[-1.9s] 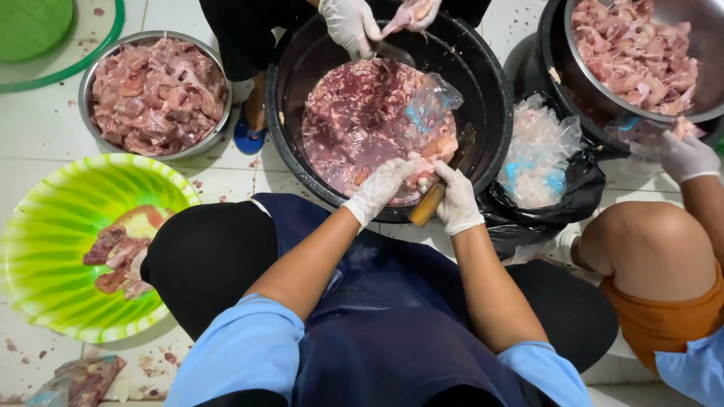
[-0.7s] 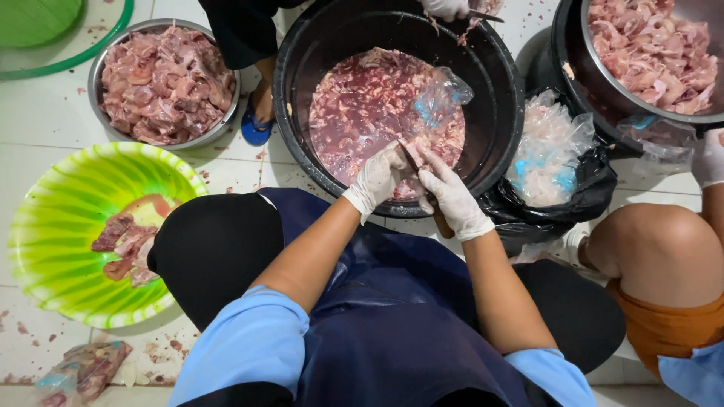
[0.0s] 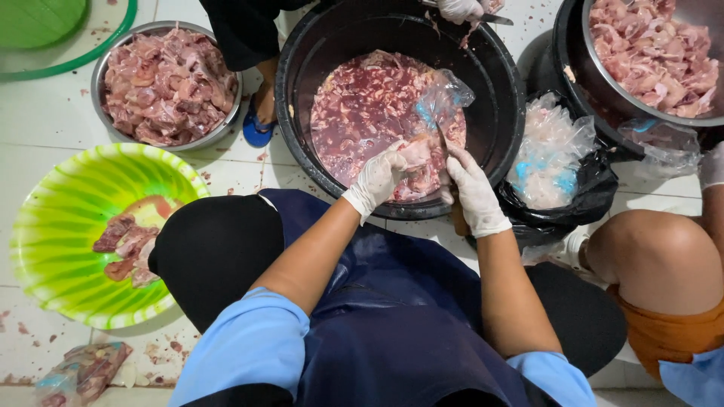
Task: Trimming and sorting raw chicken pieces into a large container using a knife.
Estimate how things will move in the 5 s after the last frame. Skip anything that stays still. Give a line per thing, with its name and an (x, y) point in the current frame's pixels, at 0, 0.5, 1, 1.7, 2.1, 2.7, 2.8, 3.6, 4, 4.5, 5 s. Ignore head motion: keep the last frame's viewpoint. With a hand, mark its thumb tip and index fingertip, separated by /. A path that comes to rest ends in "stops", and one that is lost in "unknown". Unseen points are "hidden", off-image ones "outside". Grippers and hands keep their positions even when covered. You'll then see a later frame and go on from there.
wooden-handled knife: (450, 179) (447, 179) (446, 182) (436, 195) (445, 195) (442, 210) (444, 210) (436, 186) (437, 184) (466, 159) (441, 176)
left hand: (396, 162)/(406, 154) (406, 165)/(410, 169) (423, 168)/(426, 169) (412, 162)/(417, 165) (410, 165)/(414, 168) (408, 167)/(416, 159) (405, 166)/(414, 155) (398, 165)/(407, 168) (434, 169)/(420, 145) (405, 153)/(416, 146) (413, 150)/(397, 146)
right hand: (449, 159)/(444, 141) (444, 160)/(442, 135) (439, 159)/(444, 123) (417, 172)/(419, 139) (437, 165)/(431, 145) (421, 174)/(426, 140) (423, 171)/(425, 140) (430, 166)/(424, 143) (429, 164)/(439, 133) (471, 130)/(453, 125) (435, 149)/(440, 127)

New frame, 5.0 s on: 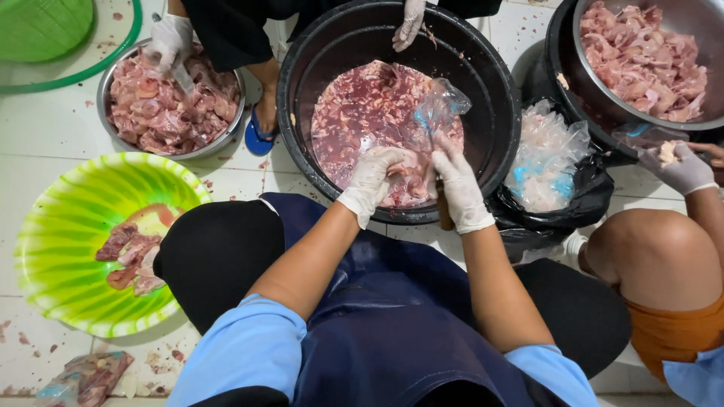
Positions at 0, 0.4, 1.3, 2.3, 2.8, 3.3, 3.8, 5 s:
wooden-handled knife: (439, 181) (430, 201) (439, 178) (423, 184) (442, 171) (437, 182) (423, 188) (426, 192)
raw chicken piece: (409, 170) (409, 154) (407, 154) (408, 147) (407, 147) (400, 145) stops
left hand: (411, 156)/(396, 152) (412, 157)/(397, 152) (398, 177)/(398, 153) (398, 171)/(390, 148) (399, 174)/(388, 147) (399, 171)/(391, 148) (399, 163)/(395, 149) (394, 164)/(388, 147)
right hand: (432, 155)/(436, 134) (413, 170)/(431, 138) (443, 152)/(428, 147) (416, 165)/(427, 122) (441, 149)/(435, 139) (428, 159)/(423, 127) (411, 170)/(407, 142) (419, 170)/(416, 148)

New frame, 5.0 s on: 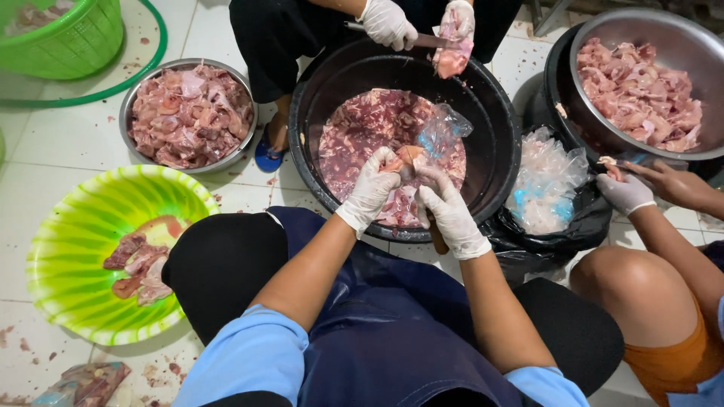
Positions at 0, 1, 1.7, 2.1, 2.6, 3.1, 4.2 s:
wooden-handled knife: (429, 211) (487, 212) (479, 215) (492, 175) (500, 170) (495, 196) (434, 196)
raw chicken piece: (405, 161) (263, 114) hidden hidden hidden hidden (179, 268)
raw chicken drumstick: hidden hidden hidden hidden hidden (395, 208) (410, 153)
left hand: (398, 184)/(394, 167) (245, 106)/(235, 117) (193, 195)/(185, 191) (366, 191)/(364, 178) (393, 208)/(384, 200) (408, 210)/(404, 207) (409, 186)/(411, 161)
right hand: (422, 190)/(420, 169) (496, 188)/(488, 190) (455, 188)/(491, 145) (482, 181)/(489, 166) (492, 180)/(496, 161) (486, 203)/(492, 182) (439, 180)/(428, 175)

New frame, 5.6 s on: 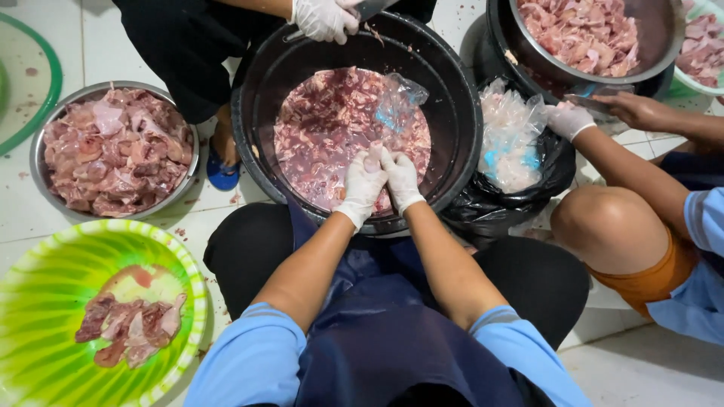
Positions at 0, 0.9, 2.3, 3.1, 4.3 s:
wooden-handled knife: (394, 194) (415, 191) (426, 190) (470, 141) (394, 199)
raw chicken drumstick: (373, 161) (384, 156) (402, 169) (400, 161) (401, 157)
left hand: (391, 174)/(381, 165) (408, 183)/(394, 161) (399, 190)/(394, 160) (399, 180)/(402, 162) (410, 165)/(402, 150)
right hand: (380, 151)/(381, 161) (414, 171)/(413, 176) (416, 172)/(418, 141) (474, 126)/(459, 118) (393, 194)/(392, 183)

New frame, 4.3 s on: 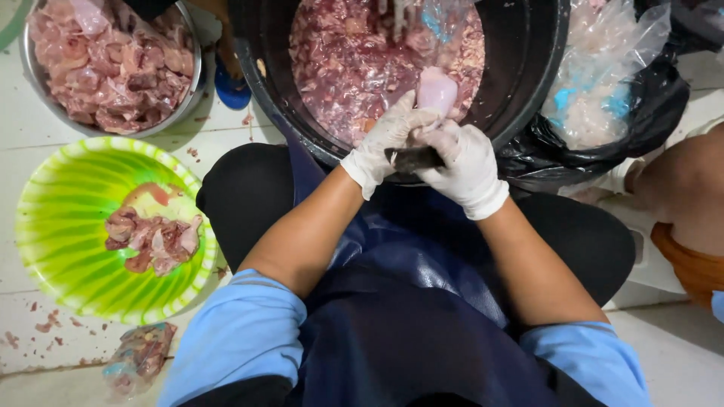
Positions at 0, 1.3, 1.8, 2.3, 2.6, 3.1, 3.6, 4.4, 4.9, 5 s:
wooden-handled knife: (416, 158) (570, 96) (647, 105) (611, 118) (607, 122) (574, 105) (577, 89) (517, 113) (461, 132) (464, 133)
raw chicken drumstick: (436, 96) (442, 113) (217, 54) hidden hidden hidden hidden hidden (81, 258) (81, 258)
raw chicken piece with pale skin: hidden hidden hidden hidden hidden hidden hidden (379, 108) (442, 116) (444, 116)
left hand: (445, 111)/(439, 86) (440, 142)/(450, 87) (269, 92)/(268, 58) outside outside (391, 125)/(396, 114) (475, 108)/(477, 100) (395, 112)/(387, 104) (439, 112)/(441, 106) (441, 111)/(442, 109)
right hand: (416, 150)/(417, 138) (594, 56)/(580, 42) (693, 78)/(662, 87) (650, 88)/(609, 88) (661, 87)/(608, 73) (616, 74)/(553, 69) (610, 63)/(558, 51) (519, 67)/(511, 70) (471, 87)/(449, 113) (468, 92)/(456, 114)

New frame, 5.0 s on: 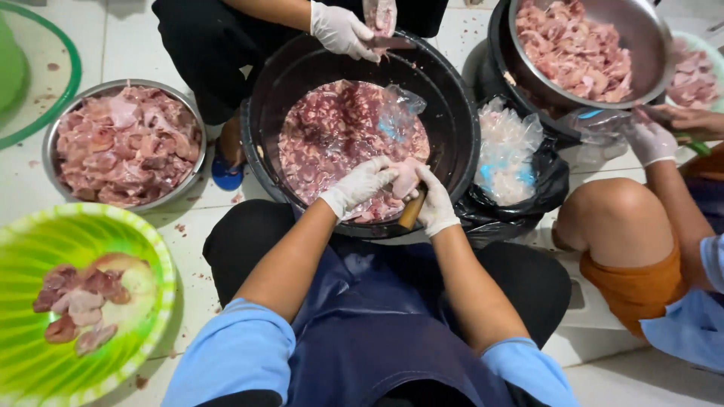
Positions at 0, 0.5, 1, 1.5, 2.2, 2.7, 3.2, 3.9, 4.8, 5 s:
wooden-handled knife: (421, 190) (415, 170) (406, 198) (410, 200) (413, 185) (424, 188) (435, 184) (410, 182) (407, 208) (408, 213)
raw chicken piece with pale skin: (405, 176) (389, 154) (384, 144) (392, 146) (384, 156) (390, 157) (382, 150) (393, 164) (392, 173) (393, 183)
left hand: (403, 171)/(403, 170) (403, 156)/(389, 148) (405, 152)/(389, 139) (409, 160)/(398, 142) (395, 163)/(387, 147) (400, 164)/(386, 144) (403, 167)/(386, 152) (408, 187)/(403, 181) (397, 185)/(391, 180) (394, 187)/(387, 180)
right hand: (420, 161)/(414, 177) (408, 145)/(412, 153) (400, 173)/(408, 146) (404, 175)/(418, 148) (409, 171)/(411, 148) (425, 167)/(426, 150) (440, 160)/(425, 152) (407, 168)/(402, 161) (399, 187)/(402, 162) (401, 190)/(401, 167)

